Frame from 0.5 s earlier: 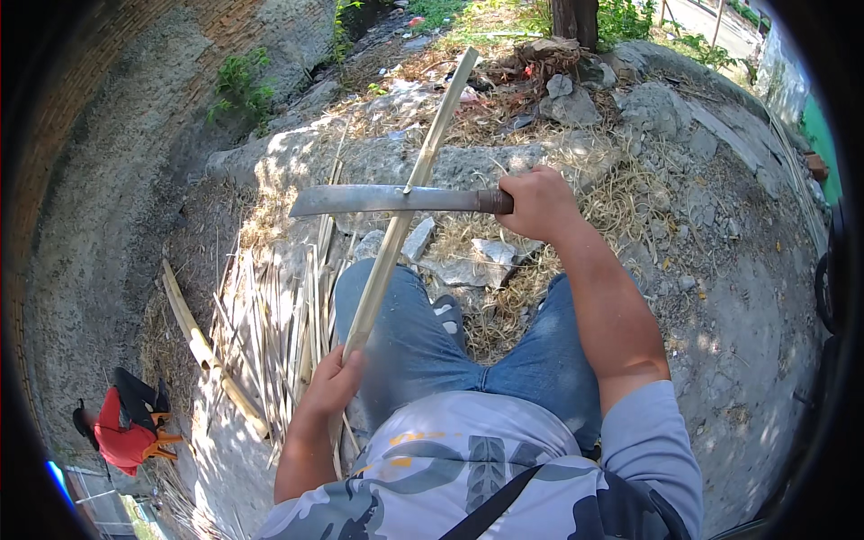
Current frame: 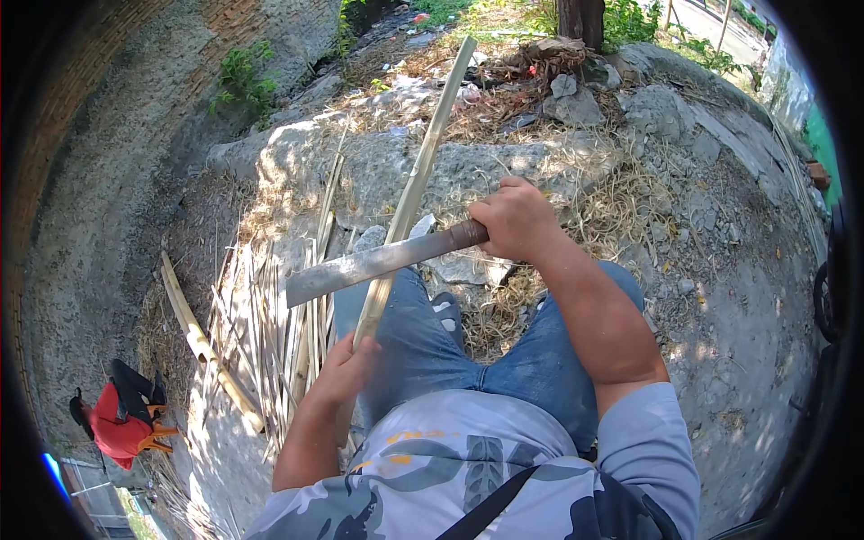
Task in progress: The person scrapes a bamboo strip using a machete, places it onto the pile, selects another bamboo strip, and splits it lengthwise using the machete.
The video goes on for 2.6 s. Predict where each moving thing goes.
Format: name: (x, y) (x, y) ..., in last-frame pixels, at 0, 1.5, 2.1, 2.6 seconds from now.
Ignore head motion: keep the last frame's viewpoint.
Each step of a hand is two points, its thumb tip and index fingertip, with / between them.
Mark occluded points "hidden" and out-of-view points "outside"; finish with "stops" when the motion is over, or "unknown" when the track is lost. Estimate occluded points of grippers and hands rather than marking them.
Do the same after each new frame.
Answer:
machete with brown handle: (389, 258) (409, 178) (388, 261) (404, 174)
right hand: (489, 230)/(493, 218) (507, 211)/(513, 201) (491, 237)/(493, 223) (506, 216)/(507, 204)

